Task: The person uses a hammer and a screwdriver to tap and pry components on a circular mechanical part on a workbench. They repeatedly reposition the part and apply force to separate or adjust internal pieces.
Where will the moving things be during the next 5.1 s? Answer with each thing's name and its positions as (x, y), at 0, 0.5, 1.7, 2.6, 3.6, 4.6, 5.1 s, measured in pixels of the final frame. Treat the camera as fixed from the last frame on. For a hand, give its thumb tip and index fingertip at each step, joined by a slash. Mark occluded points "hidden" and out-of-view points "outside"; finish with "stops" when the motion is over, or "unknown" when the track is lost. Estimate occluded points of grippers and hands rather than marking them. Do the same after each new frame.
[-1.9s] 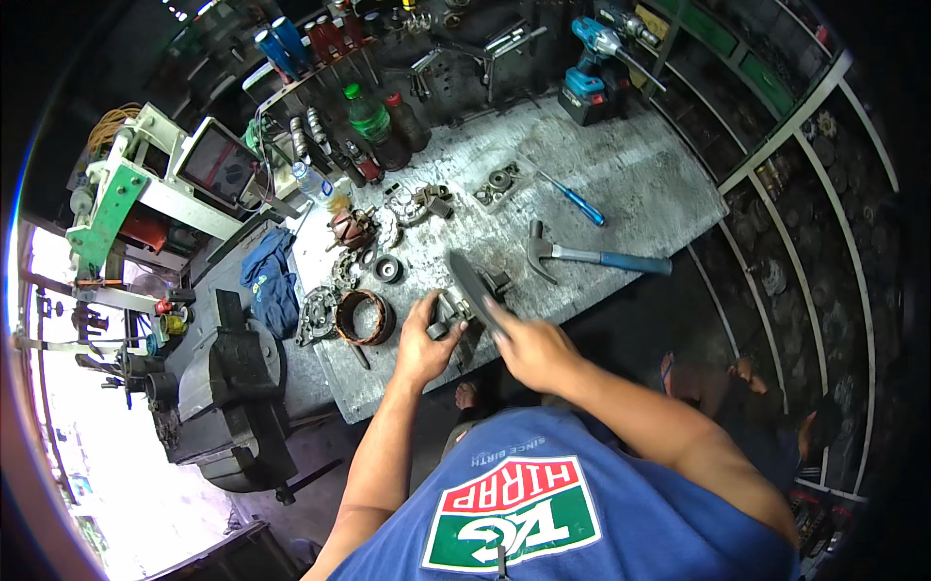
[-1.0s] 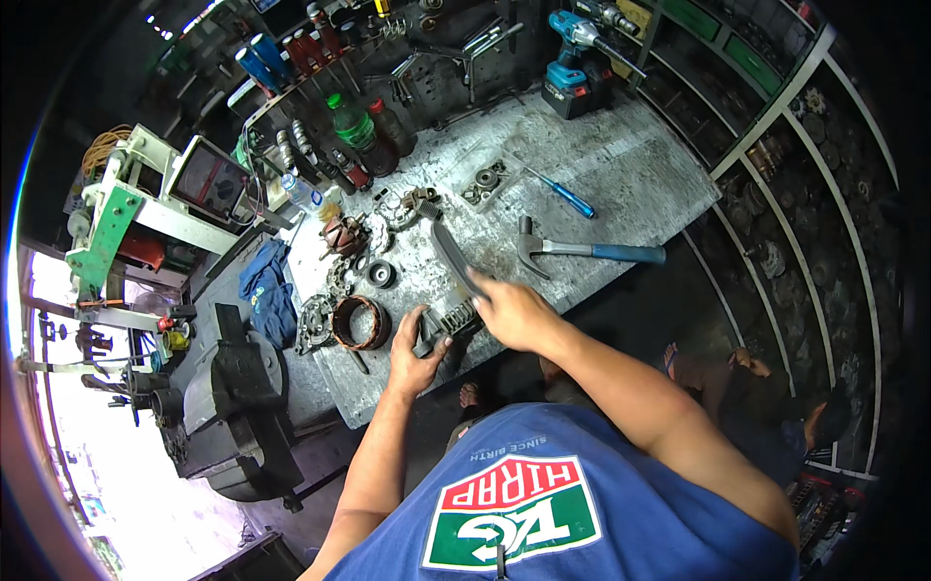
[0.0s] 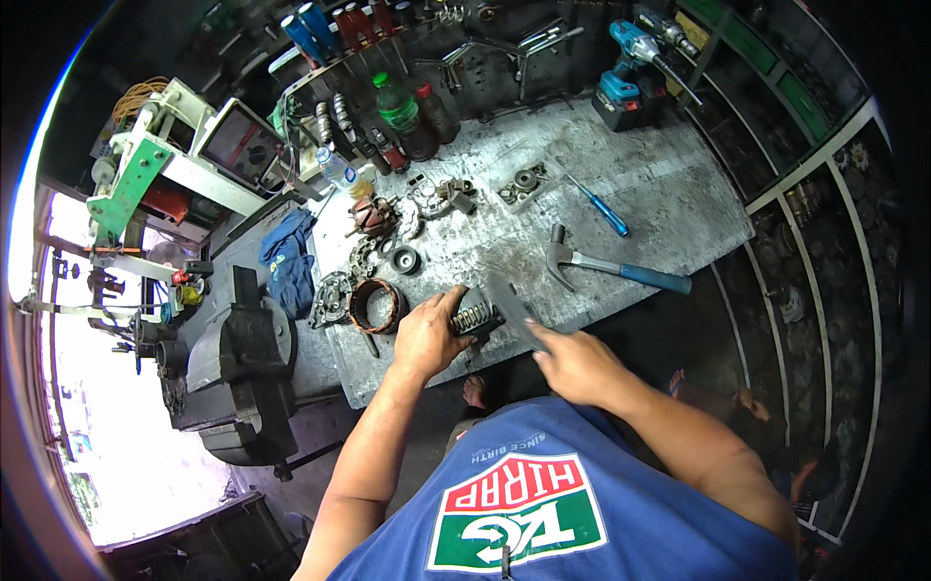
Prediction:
round metal alternator housing: (470, 314) (472, 311) (473, 308) (483, 301) (484, 305) stops
black-handled wire brush: (515, 312) (535, 336) (500, 255) (555, 330) (519, 295) (516, 262) (515, 273)
left hand: (467, 340)/(456, 288) (470, 339)/(453, 286) (469, 338)/(456, 285) (500, 331)/(458, 271) (505, 331)/(465, 272) (500, 343)/(472, 266) (505, 339)/(465, 271)
right hand: (540, 350)/(534, 311) (553, 385)/(549, 351) (512, 301)/(513, 268) (569, 370)/(565, 336) (540, 334)/(531, 302) (523, 298)/(527, 270) (527, 307)/(523, 281)

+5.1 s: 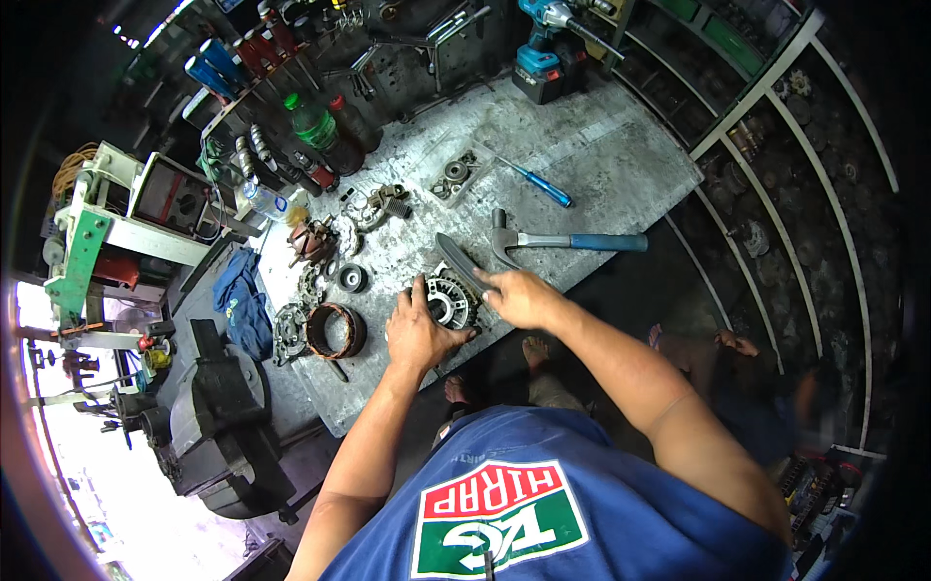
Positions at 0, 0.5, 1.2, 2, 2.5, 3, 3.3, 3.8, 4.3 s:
round metal alternator housing: (447, 302) (445, 303) (442, 300) (442, 298) (443, 293) stops
black-handled wire brush: (464, 267) (458, 261) (486, 291) (537, 301) (491, 331) (516, 309) (478, 288) (496, 305) (497, 298)
left hand: (470, 335)/(414, 276) (469, 335)/(414, 278) (473, 331)/(411, 277) (463, 328)/(411, 274) (464, 331)/(412, 267) (450, 302)/(425, 266) stops
right hand: (484, 300)/(475, 273) (480, 289)/(470, 264) (513, 320)/(497, 293) (562, 342)/(551, 313) (503, 353)/(492, 323) (531, 344)/(525, 312) (498, 321)/(490, 291) (518, 335)/(506, 307) (518, 333)/(509, 303)

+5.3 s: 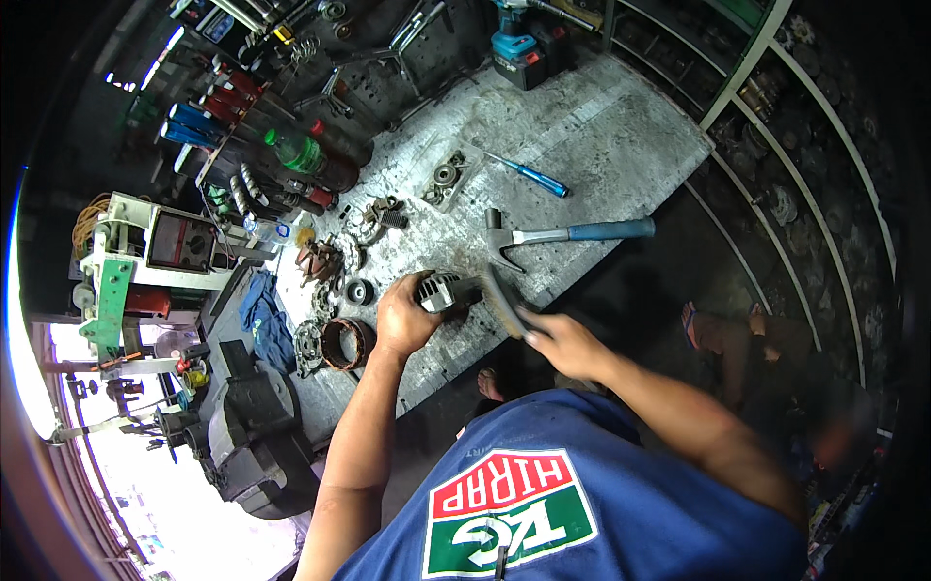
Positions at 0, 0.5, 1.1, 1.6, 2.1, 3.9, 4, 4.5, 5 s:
round metal alternator housing: (444, 293) (444, 293) (449, 316) (447, 302) (454, 298) (455, 297) (457, 293) (440, 303) (443, 306)
black-handled wire brush: (508, 305) (519, 313) (564, 312) (511, 310) (539, 334) (467, 260) (513, 302) (539, 316) (536, 306)
left hand: (456, 310)/(428, 275) (454, 308)/(426, 276) (433, 304)/(436, 292) (473, 328)/(411, 278) (475, 326)/(420, 273) (476, 323)/(421, 271) (476, 318)/(420, 269) (437, 341)/(395, 277) (461, 344)/(408, 282)
right hand: (528, 335)/(518, 306) (544, 347)/(533, 317) (582, 349)/(575, 314) (533, 345)/(524, 312) (566, 375)/(557, 342) (493, 305)/(490, 276) (536, 339)/(533, 308) (565, 358)/(556, 319) (558, 345)/(552, 305)

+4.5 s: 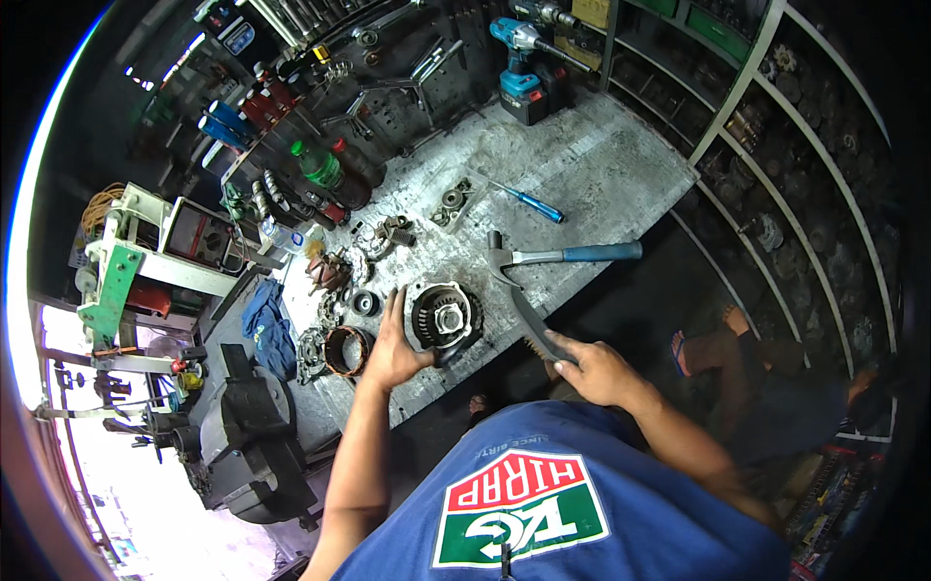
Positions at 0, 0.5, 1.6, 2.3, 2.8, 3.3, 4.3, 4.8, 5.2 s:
round metal alternator housing: (442, 317) (445, 320) (450, 316) (451, 318) (443, 316) (443, 317) (430, 310) (439, 322) (405, 330)
black-handled wire brush: (535, 328) (532, 320) (473, 292) (538, 335) (515, 354) (508, 365) (525, 333) (507, 335) (465, 235)
left hand: (438, 353)/(401, 290) (460, 358)/(412, 297) (478, 348)/(430, 289) (476, 342)/(420, 293) (444, 316)/(406, 300) (443, 315)/(414, 293) (437, 341)/(429, 333) (460, 334)/(450, 335) (388, 337)/(400, 338)
right hand: (559, 367)/(550, 332) (552, 356)/(547, 320) (499, 328)/(497, 300) (554, 365)/(549, 338) (531, 378)/(522, 352) (519, 384)/(514, 358) (543, 373)/(538, 339) (523, 375)/(520, 343) (479, 272)/(480, 244)

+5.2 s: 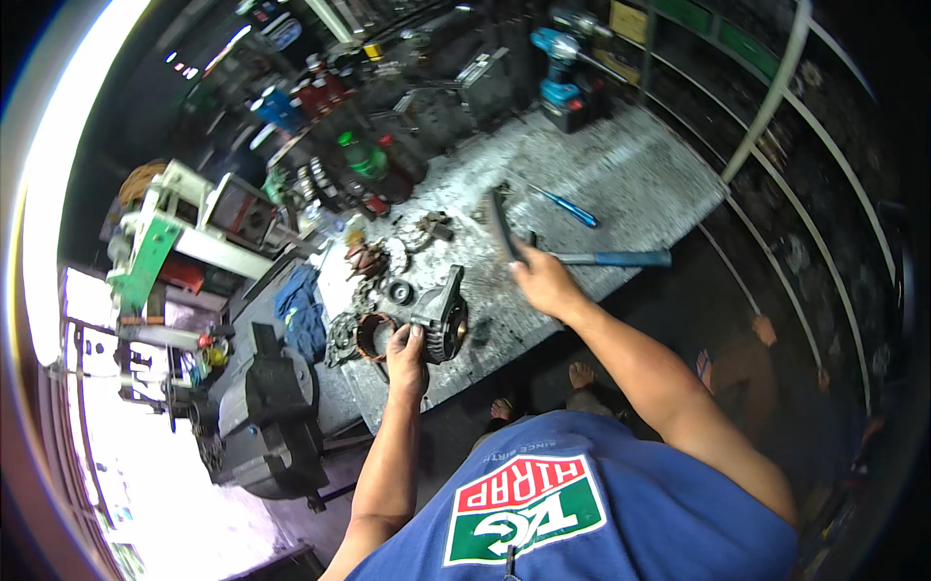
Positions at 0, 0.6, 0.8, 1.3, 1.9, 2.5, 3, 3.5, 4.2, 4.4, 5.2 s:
round metal alternator housing: (438, 320) (459, 326) (464, 328) (467, 342) (470, 341) (462, 337) (471, 333) (464, 340) (477, 318) (463, 326) (466, 326)
black-handled wire brush: (502, 232) (555, 306) (552, 309) (546, 316) (514, 306) (534, 228) stops
thin metal scraping tool: hidden hidden hidden hidden hidden hidden hidden hidden (545, 284) (532, 287) (489, 281)
left hand: (420, 324)/(431, 327) (412, 326)/(436, 308) (419, 327)/(443, 312) (429, 331)/(452, 329) (466, 350)/(439, 344) (461, 344)/(422, 332) (474, 338)/(422, 325) (465, 342)/(417, 336) (481, 330)/(438, 300) (471, 335)/(427, 309) (479, 343)/(435, 318)
right hand: (513, 269)/(516, 242) (565, 344)/(570, 317) (561, 347)/(565, 319) (555, 352)/(564, 321) (533, 335)/(536, 295) (557, 251)/(547, 222) (477, 51)/(473, 41) (453, 9)/(454, 7) (518, 293)/(514, 290) (503, 295)/(502, 288) (472, 292)/(471, 287)

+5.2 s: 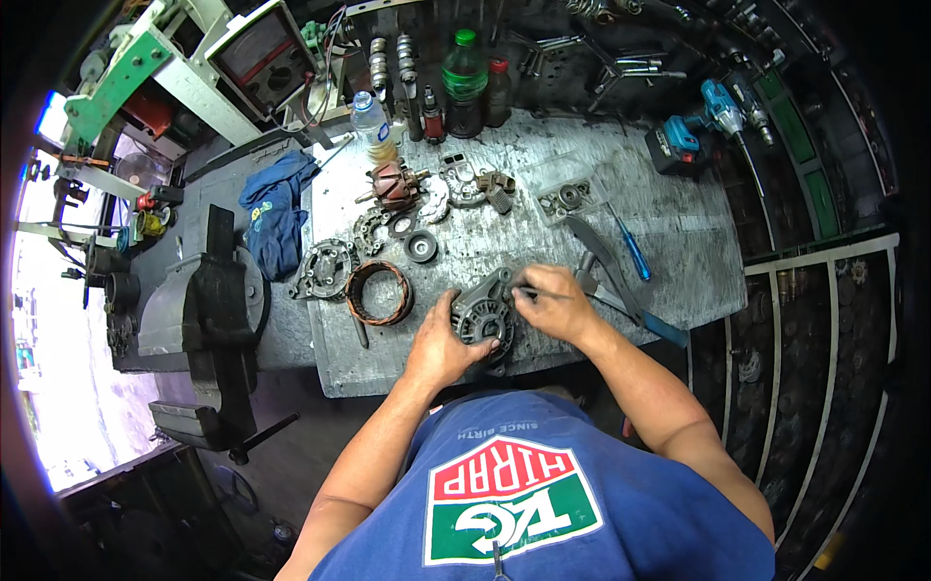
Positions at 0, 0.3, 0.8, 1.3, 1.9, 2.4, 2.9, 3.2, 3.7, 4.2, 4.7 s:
round metal alternator housing: (483, 318) (482, 319) (482, 316) (483, 316) (474, 322) (466, 323) (477, 298) (478, 292) stops
thin metal scraping tool: (541, 292) (538, 301) (540, 293) (536, 299) (521, 286) (511, 290) (535, 269) (539, 282) (535, 288) (540, 267) (534, 273)
left hand: (492, 345)/(448, 292) (492, 344)/(447, 291) (492, 343)/(447, 291) (493, 343)/(447, 290) (484, 343)/(440, 292) (474, 344)/(434, 297) (484, 321)/(459, 264) (487, 328)/(470, 261) stops
right hand: (517, 294)/(517, 287) (514, 299)/(517, 292) (515, 297)/(523, 291) (513, 296)/(526, 291) (500, 294)/(503, 288) (488, 296)/(489, 289) (516, 282)/(517, 276) (520, 291)/(521, 284) (521, 292)/(520, 286) (525, 282)/(525, 275) (522, 288)/(524, 280)

